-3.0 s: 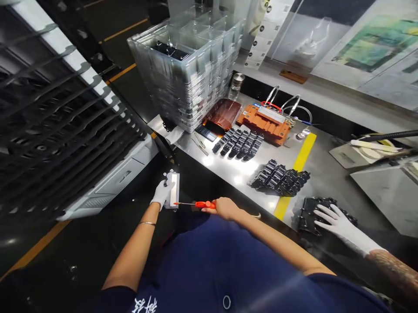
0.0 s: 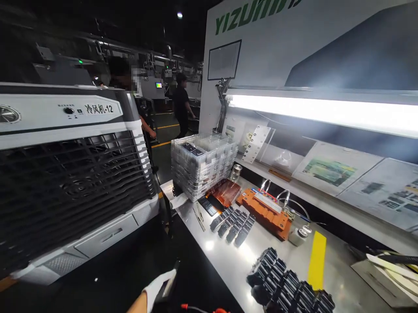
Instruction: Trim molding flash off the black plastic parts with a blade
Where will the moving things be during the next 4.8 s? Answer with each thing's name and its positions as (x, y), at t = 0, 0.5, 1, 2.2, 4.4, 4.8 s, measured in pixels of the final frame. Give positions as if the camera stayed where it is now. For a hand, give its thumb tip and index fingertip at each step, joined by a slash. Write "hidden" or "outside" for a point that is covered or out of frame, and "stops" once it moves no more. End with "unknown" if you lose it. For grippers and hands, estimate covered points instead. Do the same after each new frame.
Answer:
red-handled tool with metal shaft: hidden (184, 289) (174, 292) (220, 289) (207, 291) (199, 290)
black plastic part: (170, 283) (141, 281) (147, 257) (175, 280) (253, 256) (253, 256)
black plastic part: (245, 230) (245, 230) (245, 230) (245, 230) (163, 274) (156, 273)
left hand: (186, 278)/(185, 287) (142, 286)/(141, 277) (148, 244)/(149, 246) (183, 276)/(182, 264) (167, 257)/(166, 271) (159, 261)/(160, 257)

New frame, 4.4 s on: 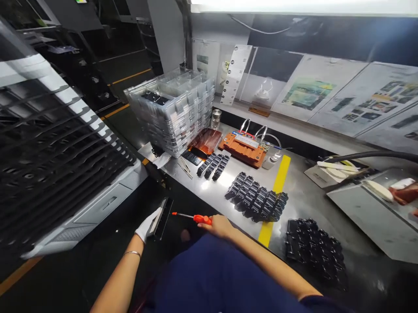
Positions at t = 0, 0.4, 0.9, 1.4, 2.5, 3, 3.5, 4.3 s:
red-handled tool with metal shaft: (199, 219) (192, 220) (180, 227) (176, 223) (228, 220) (256, 223) (255, 230) (197, 220)
black plastic part: (163, 218) (157, 219) (150, 212) (155, 213) (183, 210) (228, 177) (229, 181) (229, 181)
black plastic part: (221, 168) (221, 168) (221, 168) (221, 168) (221, 168) (221, 168) (221, 169) (163, 216)
left hand: (161, 207)/(164, 216) (155, 212)/(156, 209) (146, 202)/(148, 203) (153, 202)/(153, 203) (186, 206)/(187, 200) (233, 180)/(231, 176) (229, 174)/(226, 171) (164, 203)/(168, 213)
right hand: (198, 226)/(210, 231) (189, 227)/(202, 232) (177, 233)/(191, 237) (173, 228)/(186, 232) (224, 222)/(227, 233) (252, 224)/(250, 232) (254, 235)/(255, 243) (194, 227)/(207, 235)

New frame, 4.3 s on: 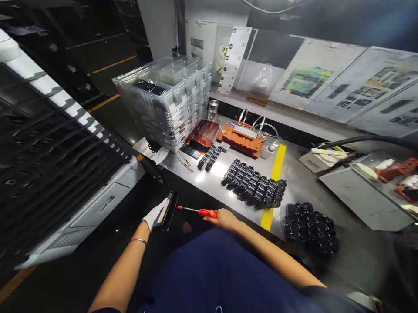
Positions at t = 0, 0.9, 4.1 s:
red-handled tool with metal shaft: (205, 213) (179, 222) (195, 221)
black plastic part: (168, 211) (148, 207) (224, 171)
black plastic part: (213, 158) (213, 158) (161, 210)
left hand: (168, 199)/(173, 208) (143, 199)/(143, 199) (162, 213)/(160, 208)
right hand: (203, 220)/(216, 226) (178, 228)/(191, 231) (193, 226)/(208, 228)

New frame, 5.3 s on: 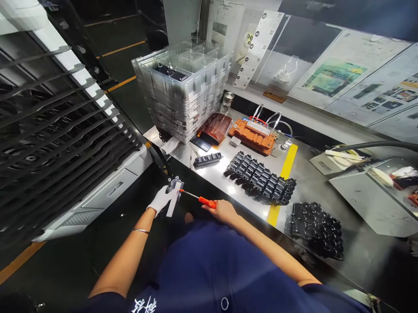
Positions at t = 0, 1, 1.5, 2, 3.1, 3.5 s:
red-handled tool with metal shaft: (204, 201) (284, 206) (272, 209) (228, 193) (216, 206) (223, 207)
black plastic part: (174, 197) (263, 151) (259, 157) stops
black plastic part: (208, 160) (208, 160) (208, 160) hidden (181, 195) (184, 203)
left hand: (178, 189)/(175, 189) (272, 154)/(270, 149) (248, 155)/(246, 151) unknown
right hand: (203, 206)/(212, 210) (280, 203)/(271, 211) (269, 208)/(265, 215) (228, 193)/(231, 203) (216, 210)/(227, 215) (221, 214)/(230, 220)

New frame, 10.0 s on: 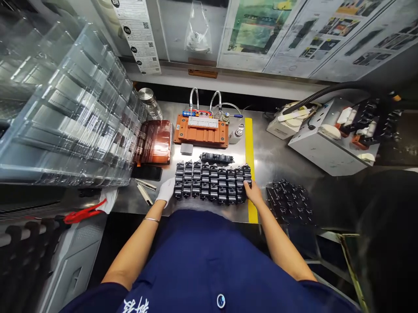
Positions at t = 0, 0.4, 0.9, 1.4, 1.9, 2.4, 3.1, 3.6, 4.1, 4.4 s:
amber film sheet: (155, 142) (155, 142) (155, 142) (155, 142) (155, 143) (151, 141) (142, 138) (147, 142) (154, 140) (158, 134)
small amber film strip: hidden hidden hidden hidden hidden hidden hidden (170, 146) (220, 143) (203, 142)
left hand: (174, 177)/(174, 176) (200, 189)/(199, 182) (183, 196)/(184, 187) (145, 191)/(143, 184) (140, 165)/(145, 168) (147, 159)/(148, 158) (155, 164)/(159, 163) (145, 155)/(148, 157) (150, 152)/(145, 148) (187, 132)/(193, 136)
right hand: (245, 182)/(246, 180) (200, 189)/(203, 188) (186, 173)/(186, 180) (156, 170)/(152, 159) (165, 160)/(162, 160) (162, 164)/(160, 161) (155, 164)/(153, 165) (179, 144)/(181, 149) (220, 147)/(218, 148) (216, 136)/(212, 140)

